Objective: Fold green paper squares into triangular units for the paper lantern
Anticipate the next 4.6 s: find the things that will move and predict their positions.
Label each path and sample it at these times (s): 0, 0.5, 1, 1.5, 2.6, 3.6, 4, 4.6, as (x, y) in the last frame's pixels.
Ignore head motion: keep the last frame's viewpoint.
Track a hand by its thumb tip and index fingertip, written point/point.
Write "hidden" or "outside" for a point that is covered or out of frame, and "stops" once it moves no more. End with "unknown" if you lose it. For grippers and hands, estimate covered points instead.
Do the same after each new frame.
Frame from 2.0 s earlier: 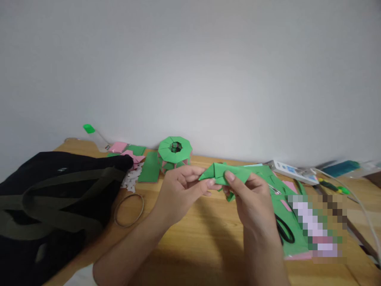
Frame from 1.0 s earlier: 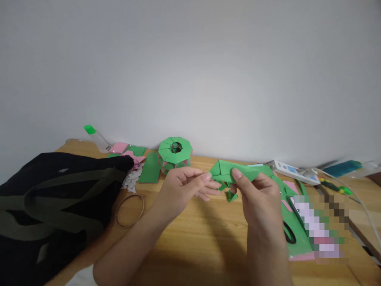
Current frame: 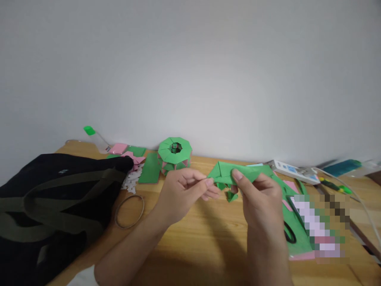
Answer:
creased green paper square: (232, 173) (230, 179) (224, 180) (224, 172) (219, 175) (222, 173) (224, 172) (220, 175)
left hand: (214, 179)/(214, 189) (217, 190)/(215, 196) (220, 192)/(216, 201) (216, 185)/(218, 192) (214, 189)/(214, 199) (223, 191)/(219, 200) (228, 190)/(209, 203) (208, 175)/(215, 175)
right hand: (232, 171)/(236, 181) (224, 178)/(228, 187) (222, 178)/(224, 185) (218, 182)/(223, 194) (231, 175)/(232, 185) (225, 177)/(231, 198) (227, 174)/(232, 194) (221, 180)/(220, 189)

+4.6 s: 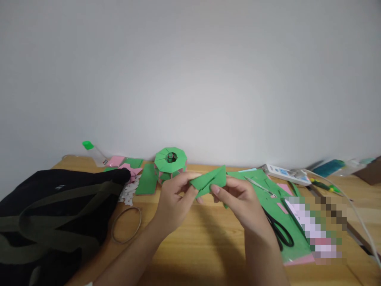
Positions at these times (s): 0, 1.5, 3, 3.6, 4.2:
creased green paper square: (210, 180) (214, 190) (211, 163) (212, 181) (211, 187)
left hand: (200, 181)/(207, 181) (200, 189)/(198, 184) (198, 179)/(197, 172) (192, 182)/(201, 179) (190, 190)/(209, 184)
right hand: (211, 185)/(211, 194) (218, 180)/(221, 188) (209, 173)/(216, 179) (221, 181)/(217, 173) (217, 194)/(208, 188)

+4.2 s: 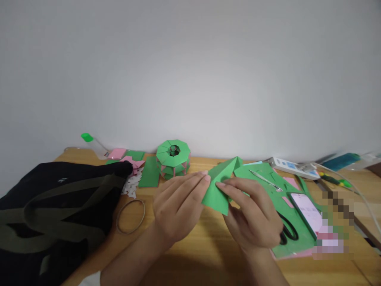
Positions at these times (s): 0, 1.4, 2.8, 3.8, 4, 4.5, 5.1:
creased green paper square: (219, 184) (224, 190) (223, 184) (219, 184) (222, 190) (220, 205) (223, 203)
left hand: (196, 188)/(216, 182) (210, 188)/(223, 177) (210, 178)/(214, 177) (211, 177)/(213, 185) (211, 179)/(214, 185) (209, 183)/(208, 192) (215, 193)/(219, 192)
right hand: (226, 192)/(216, 187) (227, 194)/(222, 187) (222, 188)/(219, 193) (217, 186)/(220, 204) (228, 185)/(230, 176) (217, 198)/(212, 188) (222, 188)/(221, 188)

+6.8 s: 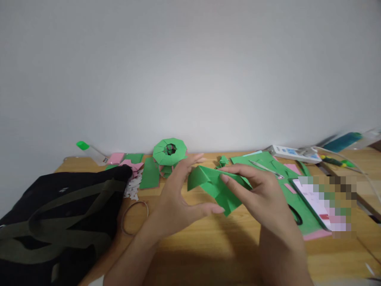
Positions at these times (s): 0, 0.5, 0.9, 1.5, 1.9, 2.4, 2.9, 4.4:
creased green paper square: (218, 187) (221, 186) (214, 180) (216, 180) (214, 181) (215, 187) (216, 189) (221, 202)
left hand: (220, 201)/(207, 157) (192, 169)/(198, 167) (186, 184)/(203, 171) (206, 194)/(208, 172) (202, 175)/(202, 173) (210, 182)/(211, 174) (209, 180)/(210, 175) (213, 184)/(213, 183)
right hand: (223, 176)/(217, 173) (230, 176)/(225, 174) (225, 184)/(221, 175) (221, 184)/(211, 180) (216, 183)/(211, 171) (220, 180)/(214, 179) (222, 183)/(217, 180) (219, 184)/(219, 190)

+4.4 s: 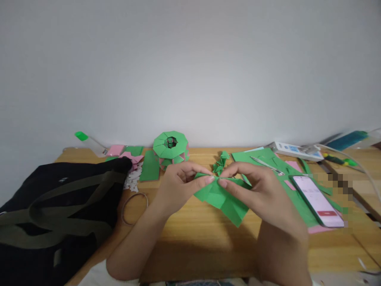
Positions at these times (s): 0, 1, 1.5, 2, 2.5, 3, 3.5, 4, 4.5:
creased green paper square: (223, 196) (224, 195) (225, 198) (225, 198) (220, 187) (217, 191) (216, 195) (216, 198) (218, 191)
left hand: (215, 178)/(214, 177) (212, 175)/(212, 178) (209, 176)/(214, 181) (205, 172)/(206, 177) (208, 169)/(212, 172) (206, 171)/(206, 178) (206, 170)/(209, 174) (209, 171)/(208, 179) (205, 167)/(205, 180)
right hand: (220, 178)/(221, 184) (222, 175)/(222, 180) (221, 178)/(220, 184) (218, 174)/(219, 183) (219, 167)/(219, 175) (215, 170)/(214, 174) (211, 175)/(210, 179) (213, 181)/(210, 185) (213, 174)/(212, 181)

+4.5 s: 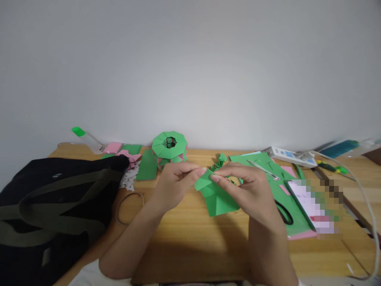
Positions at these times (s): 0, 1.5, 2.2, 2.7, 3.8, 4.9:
creased green paper square: (216, 193) (216, 192) (201, 165) (201, 180) (201, 159) (200, 168)
left hand: (204, 168)/(204, 182) (199, 164)/(195, 170) (191, 154)/(188, 156) (193, 160)/(179, 140) (200, 176)/(198, 147) (200, 170)/(201, 177)
right hand: (212, 176)/(211, 182) (214, 171)/(214, 173) (223, 180)/(212, 164) (224, 187)/(211, 181) (218, 177)/(210, 174) (205, 173)/(209, 160)

